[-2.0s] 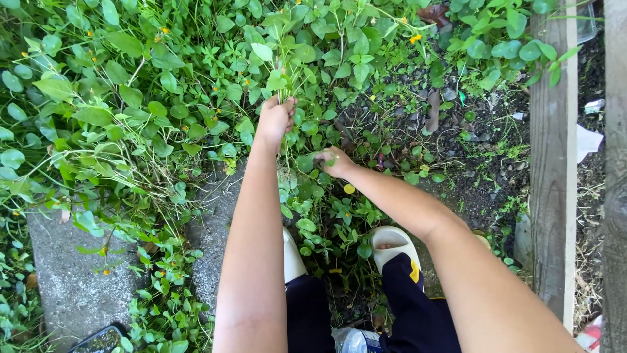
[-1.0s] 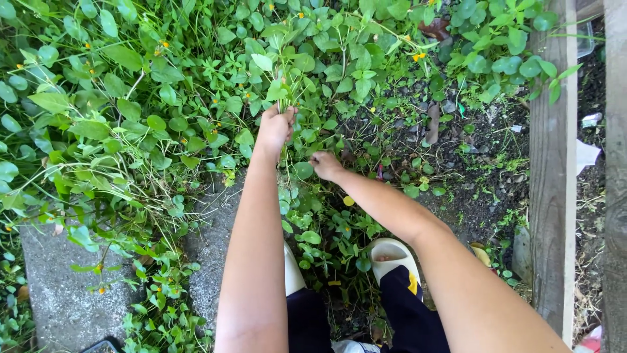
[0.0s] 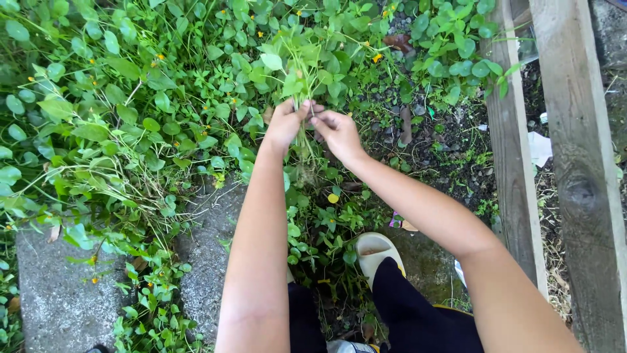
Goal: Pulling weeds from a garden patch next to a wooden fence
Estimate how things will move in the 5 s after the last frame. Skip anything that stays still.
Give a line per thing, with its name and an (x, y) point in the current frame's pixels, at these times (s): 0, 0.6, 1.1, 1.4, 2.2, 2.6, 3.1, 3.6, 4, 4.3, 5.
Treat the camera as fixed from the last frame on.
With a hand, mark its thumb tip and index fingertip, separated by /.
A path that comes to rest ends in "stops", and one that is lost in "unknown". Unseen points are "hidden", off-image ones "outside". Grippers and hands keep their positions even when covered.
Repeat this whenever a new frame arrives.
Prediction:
leafy weed bunch with roots: (299, 88) (248, 82) (254, 82) (259, 82) (302, 82) (246, 87) (64, 131) (111, 162) stops
left hand: (311, 100)/(315, 105) (256, 98)/(264, 100) (264, 99)/(273, 101) (268, 100)/(276, 102) (307, 104)/(313, 108) (254, 105)/(257, 110) (159, 136)/(118, 138) (248, 122)/(237, 113) (287, 171)/(274, 165) (303, 187)/(287, 173) (295, 154)/(297, 141)
right hand: (314, 117)/(311, 122) (308, 180)/(291, 171) (304, 156)/(302, 162) (297, 159)/(293, 167) (314, 105)/(303, 105) (272, 116)/(271, 107) (286, 121)/(279, 116) (300, 180)/(288, 176) (324, 168)/(318, 169) (318, 166)/(310, 159) (329, 157)/(329, 165)

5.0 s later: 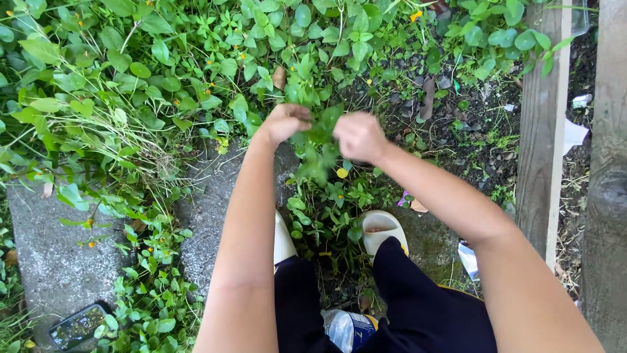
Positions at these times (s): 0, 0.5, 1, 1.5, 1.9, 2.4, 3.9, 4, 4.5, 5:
bunch of thin-stemmed weeds: (319, 132) (302, 61) (302, 82) (297, 81) (300, 81) (296, 99) (302, 76) (304, 75) (310, 59) (311, 54)
left hand: (308, 128)/(311, 113) (311, 70)/(298, 69) (309, 105)/(311, 109) (303, 103)/(306, 105) (305, 104)/(308, 109) (304, 119)/(296, 129) (297, 83)/(304, 94) (298, 88)/(307, 90) (304, 68)/(313, 76) (303, 76)/(313, 82)
right hand: (344, 134)/(343, 142) (318, 171)/(307, 162) (315, 161)/(312, 159) (306, 176)/(306, 170) (313, 168)/(307, 165) (307, 164)/(309, 165) (308, 169)/(312, 162) (311, 171)/(309, 164) (309, 174)/(311, 174) (314, 157)/(326, 165)

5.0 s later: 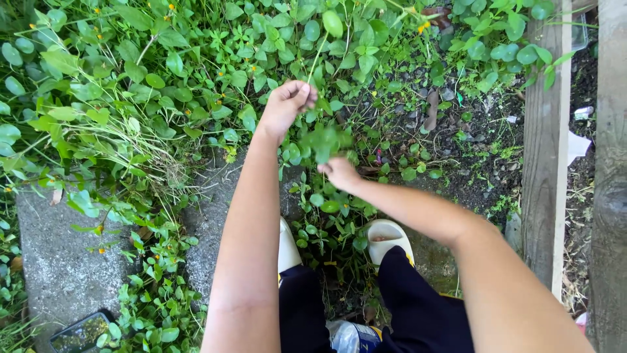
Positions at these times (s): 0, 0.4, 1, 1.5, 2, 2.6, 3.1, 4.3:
bunch of thin-stemmed weeds: (315, 65) (355, 85) (337, 88) (302, 76) (298, 77) (300, 78) (309, 78) (313, 88)
left hand: (307, 85)/(316, 91) (342, 95)/(347, 95) (321, 99)/(324, 98) (291, 91)/(301, 95) (288, 97)/(300, 99) (289, 95)/(300, 97) (296, 95)/(307, 98) (302, 103)/(311, 105)
right hand: (316, 165)/(328, 173) (346, 102)/(346, 104) (341, 96)/(340, 102) (324, 164)/(324, 155) (316, 159)/(320, 159) (353, 140)/(355, 140) (325, 159)/(323, 163) (322, 172)/(322, 173)

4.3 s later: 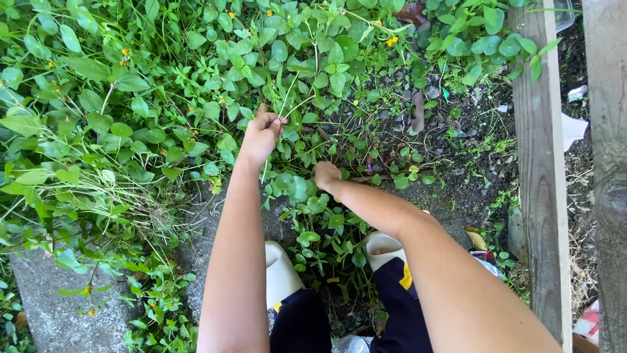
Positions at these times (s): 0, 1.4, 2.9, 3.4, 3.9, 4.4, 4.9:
bunch of thin-stemmed weeds: (288, 102) (326, 104) (287, 91) (302, 96) (264, 83) (272, 90) (282, 89)
left hand: (278, 119)/(288, 120) (319, 111)/(324, 113) (283, 108)/(291, 115) (300, 113)/(306, 114) (262, 103)/(273, 105) (268, 108)/(279, 111) (278, 108)/(290, 111)
right hand: (314, 179)/(315, 179) (334, 124)/(331, 120) (327, 127)/(306, 102) (325, 121)/(307, 95) (298, 166)/(293, 169) (331, 160)/(324, 163) (309, 177)/(311, 176)

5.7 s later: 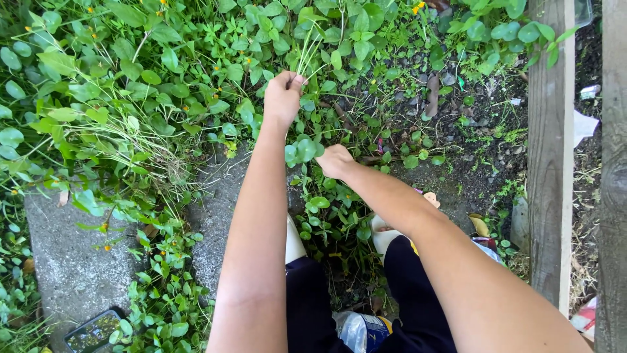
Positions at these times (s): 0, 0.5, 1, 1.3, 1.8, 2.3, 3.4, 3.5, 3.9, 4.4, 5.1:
bunch of thin-stemmed weeds: (305, 61) (312, 65) (328, 73) (304, 61) (315, 62) (310, 62) (337, 67) (334, 71) (324, 70) (297, 58) (297, 60)
left hand: (300, 80)/(310, 85) (303, 84)/(314, 89) (315, 94)/(317, 96) (298, 79)/(303, 82) (305, 80)/(311, 85) (301, 82)/(308, 86) (327, 93)/(332, 94) (327, 95)/(332, 97) (316, 89)/(321, 92) (293, 76)/(301, 80) (293, 80)/(302, 83)
right hand: (323, 166)/(327, 167) (328, 148)/(329, 148) (323, 91)/(325, 92) (315, 161)/(312, 166) (322, 160)/(316, 161) (322, 159)/(326, 162) (310, 110)/(316, 107) (311, 110)/(316, 107) (309, 119)/(314, 117) (311, 170)/(308, 171) (318, 153)/(315, 153)

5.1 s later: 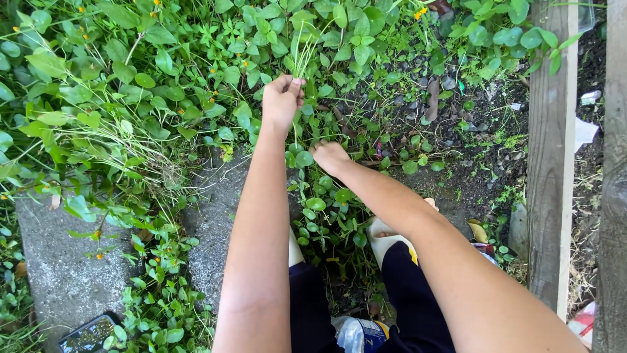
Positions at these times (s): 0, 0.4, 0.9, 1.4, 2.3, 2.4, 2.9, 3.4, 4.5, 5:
bunch of thin-stemmed weeds: (301, 61) (303, 62) (304, 65) (324, 86) (315, 73) (315, 72) (315, 73) (319, 86) (316, 63) (317, 65)
left hand: (297, 81)/(306, 84) (297, 83)/(305, 86) (299, 84)/(305, 89) (314, 107)/(317, 110) (304, 88)/(311, 95) (303, 90)/(310, 99) (303, 90)/(309, 97) (305, 100)/(309, 104) (301, 87)/(306, 88) (302, 88)/(307, 90)
right hand: (320, 154)/(316, 154) (318, 154)/(317, 156) (318, 156)/(318, 158) (325, 113)/(322, 114) (314, 163)/(312, 164) (314, 163)/(313, 166) (315, 158)/(319, 156) (315, 162)/(316, 160) (314, 177)/(305, 177) (307, 162)/(303, 159)

